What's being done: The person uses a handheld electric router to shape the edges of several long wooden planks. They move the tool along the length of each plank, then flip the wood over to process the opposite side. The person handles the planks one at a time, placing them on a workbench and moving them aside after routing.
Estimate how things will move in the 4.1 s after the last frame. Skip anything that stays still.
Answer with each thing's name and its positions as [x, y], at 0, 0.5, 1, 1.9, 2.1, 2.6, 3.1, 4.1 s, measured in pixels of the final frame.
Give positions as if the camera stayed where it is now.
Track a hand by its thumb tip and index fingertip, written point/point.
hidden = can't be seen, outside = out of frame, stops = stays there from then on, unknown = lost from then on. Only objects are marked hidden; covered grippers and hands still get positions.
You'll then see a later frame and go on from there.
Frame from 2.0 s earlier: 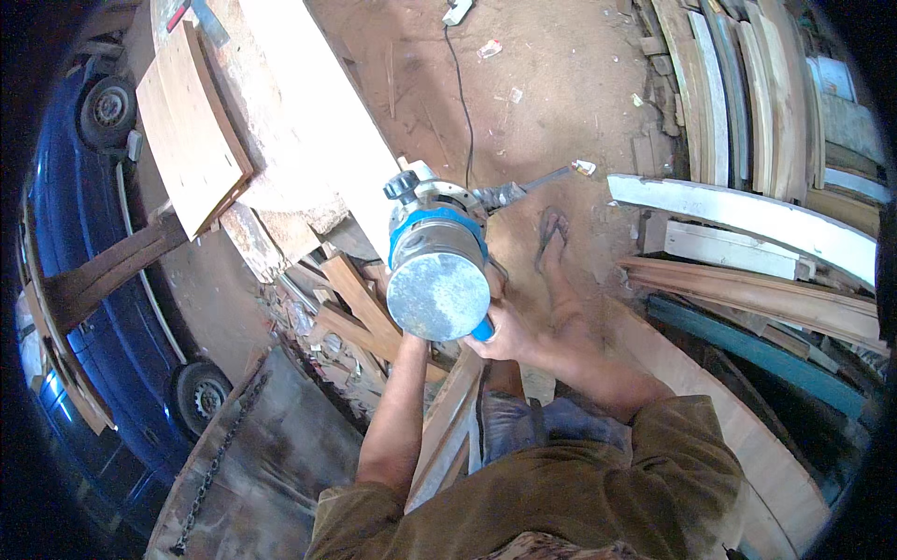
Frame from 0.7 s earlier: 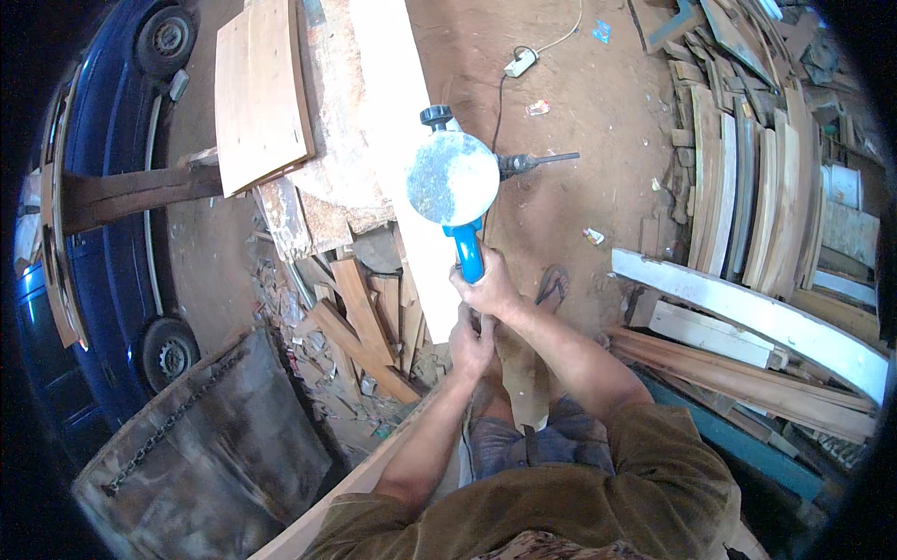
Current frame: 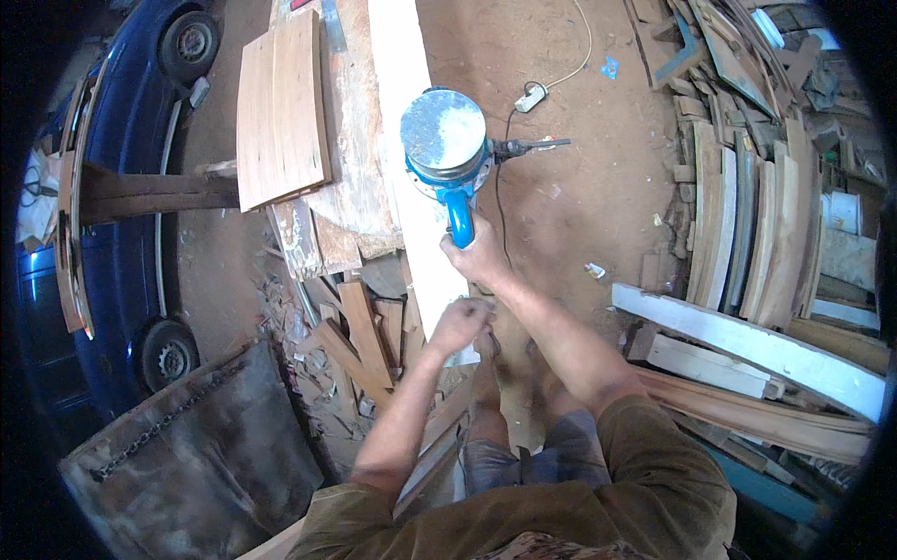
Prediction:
blue and silver electric router: [447, 146] [442, 112] [435, 73] [426, 27] [427, 19] outside outside outside
left hand: [486, 304]/[487, 309] [381, 156]/[375, 161] [385, 159]/[381, 165] [387, 163]/[380, 166] [386, 163]/[379, 165] [389, 166]/[381, 169] [383, 130]/[366, 130] [376, 1]/[376, 21]
right hand: [446, 238]/[450, 226] [439, 200]/[445, 189] [432, 154]/[438, 145] [421, 94]/[428, 87] [420, 85]/[426, 79] [415, 52]/[422, 50] [408, 15]/[414, 9] outside

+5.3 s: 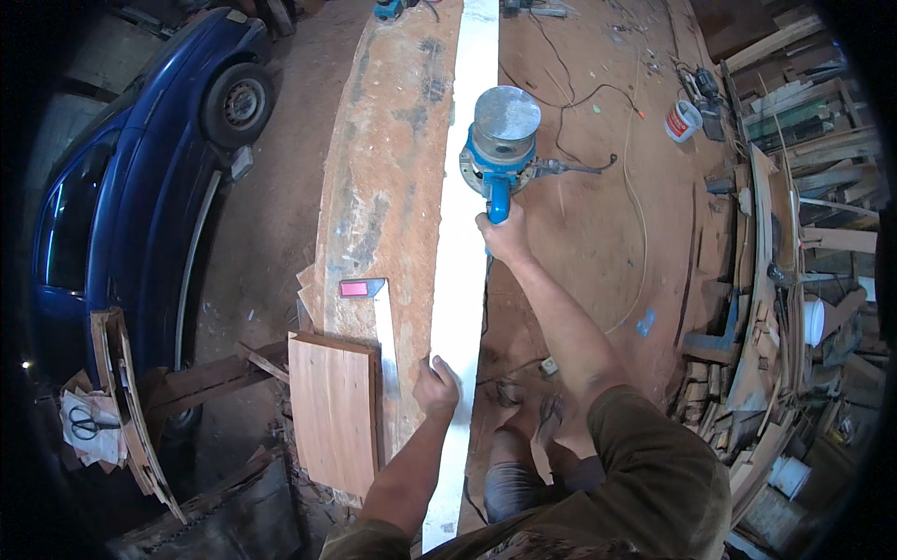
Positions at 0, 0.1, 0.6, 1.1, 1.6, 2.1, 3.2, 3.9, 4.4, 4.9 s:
blue and silver electric router: [502, 140] [503, 135] [504, 100] [501, 84] [490, 60] [485, 34] [482, 5] outside outside outside
left hand: [437, 359]/[431, 358] [438, 359]/[432, 358] [439, 363]/[430, 362] [437, 272]/[423, 260] [445, 99]/[438, 114] [447, 101]/[444, 117] [446, 100]/[434, 118] [444, 103]/[429, 122] [449, 105]/[437, 122] [453, 109]/[444, 121]
right hand: [482, 214]/[490, 217] [484, 206]/[492, 210] [487, 168]/[495, 170] [481, 143]/[490, 140] [479, 104]/[489, 100] [477, 71]/[487, 77] [478, 30]/[487, 35] [477, 19]/[487, 23] [479, 17]/[489, 23] [485, 13]/[494, 17]

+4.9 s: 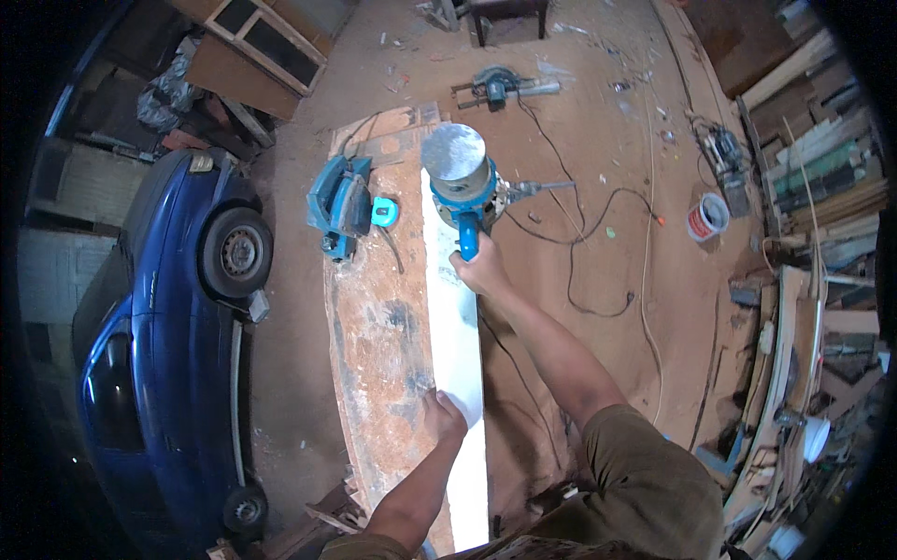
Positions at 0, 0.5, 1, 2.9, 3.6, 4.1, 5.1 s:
blue and silver electric router: [462, 178] [466, 165] [483, 189] [753, 524] [762, 516] stops
left hand: [441, 393]/[436, 390] [445, 392]/[440, 387] [442, 388]/[439, 387] outside outside outside outside
right hand: [453, 254]/[466, 250] [459, 243]/[467, 231] [494, 262]/[497, 249] [749, 527]/[750, 523] [784, 506]/[799, 499] [786, 514]/[801, 511] outside

